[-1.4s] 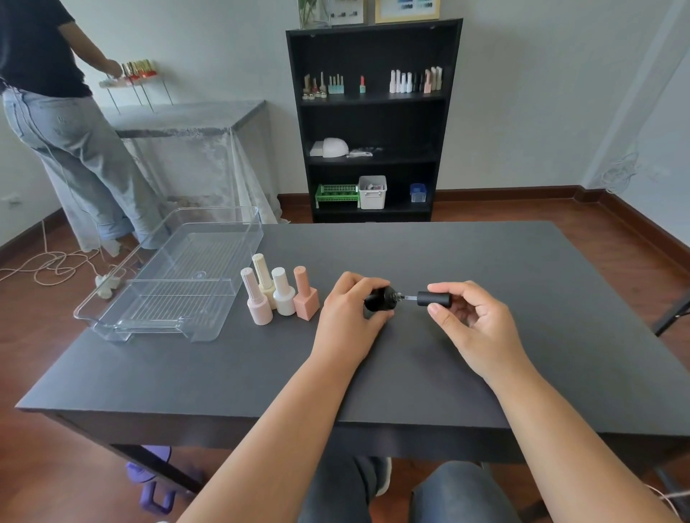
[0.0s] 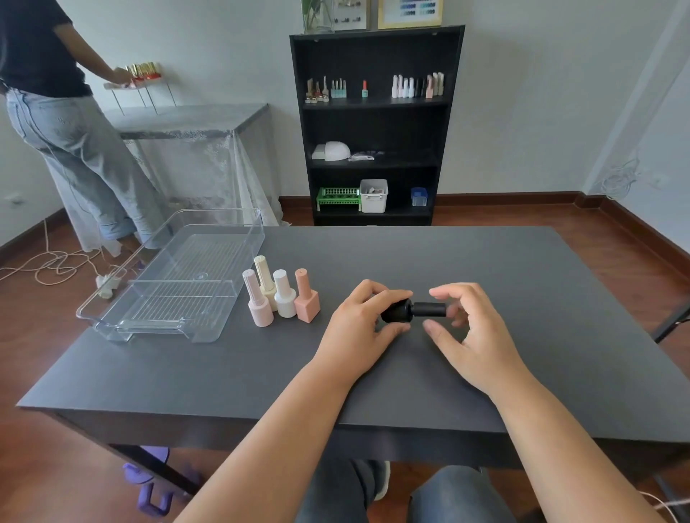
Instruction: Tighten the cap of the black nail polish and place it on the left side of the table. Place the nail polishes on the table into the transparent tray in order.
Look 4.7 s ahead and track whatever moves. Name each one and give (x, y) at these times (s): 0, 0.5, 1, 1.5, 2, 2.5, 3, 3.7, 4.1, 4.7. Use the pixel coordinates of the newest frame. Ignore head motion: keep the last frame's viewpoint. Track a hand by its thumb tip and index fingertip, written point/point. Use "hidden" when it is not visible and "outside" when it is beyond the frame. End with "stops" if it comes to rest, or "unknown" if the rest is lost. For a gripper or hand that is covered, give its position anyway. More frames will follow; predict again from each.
black nail polish bottle: (405, 311) (407, 312) (408, 314) (410, 318) (411, 315) (407, 320) (348, 308) (333, 309) stops
pale pink round nail polish bottle: (259, 302) (259, 302) (259, 302) (259, 302) (259, 302) (259, 302) (259, 302) (252, 307) (233, 288) (170, 222)
cream nail polish bottle: (266, 285) (266, 285) (266, 285) (266, 285) (266, 285) (266, 285) (266, 285) (266, 285) (261, 282) (214, 208)
left hand: (406, 324)/(409, 292) (408, 327)/(412, 295) (408, 327)/(413, 297) (410, 329)/(417, 300) (410, 328)/(415, 298) (405, 333)/(407, 302) (321, 319)/(304, 296) (259, 282)/(251, 277) (231, 261)/(223, 253) (167, 199)/(167, 191)
right hand: (429, 323)/(431, 295) (431, 309)/(433, 287) (438, 304)/(436, 293) (434, 309)/(426, 305) (424, 314)/(426, 311) (420, 308)/(419, 312) (353, 285)/(350, 291) (270, 242)/(276, 231) (246, 265)/(254, 265) (204, 186)/(211, 192)

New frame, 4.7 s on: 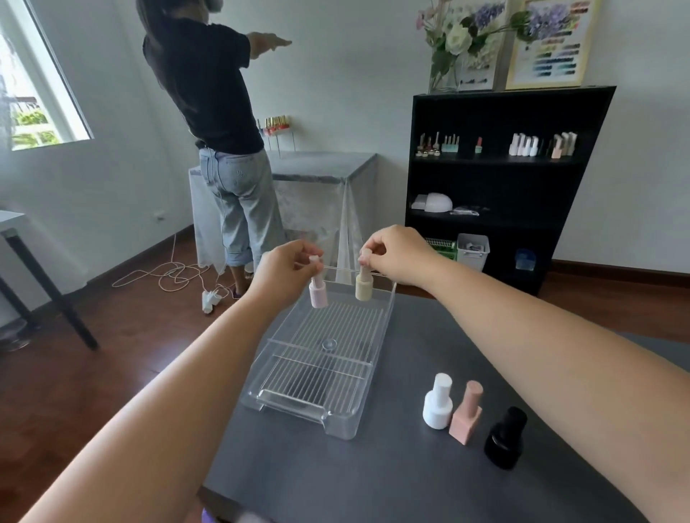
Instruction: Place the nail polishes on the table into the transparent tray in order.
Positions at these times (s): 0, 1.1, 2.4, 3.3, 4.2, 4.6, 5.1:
black nail polish bottle: (506, 440) (506, 440) (516, 383) (370, 286) (362, 289) stops
cream nail polish bottle: (364, 280) (332, 281) stops
white nail polish bottle: (438, 404) (438, 404) (431, 350) (344, 287) stops
peach square nail polish bottle: (466, 416) (466, 416) (466, 416) (466, 416) (466, 416) (467, 417) (414, 289)
left hand: (318, 263)/(320, 254) (310, 265)/(312, 241) (435, 334)/(442, 314) (345, 275)/(345, 265) (334, 327)/(333, 316) (328, 366)/(328, 351) (323, 366)/(327, 354)
right hand: (359, 257)/(363, 262) (327, 264)/(331, 247) (513, 370)/(506, 358) (369, 279)/(366, 268) (410, 308)/(402, 299) (468, 408)/(452, 388) (421, 261)/(421, 252)

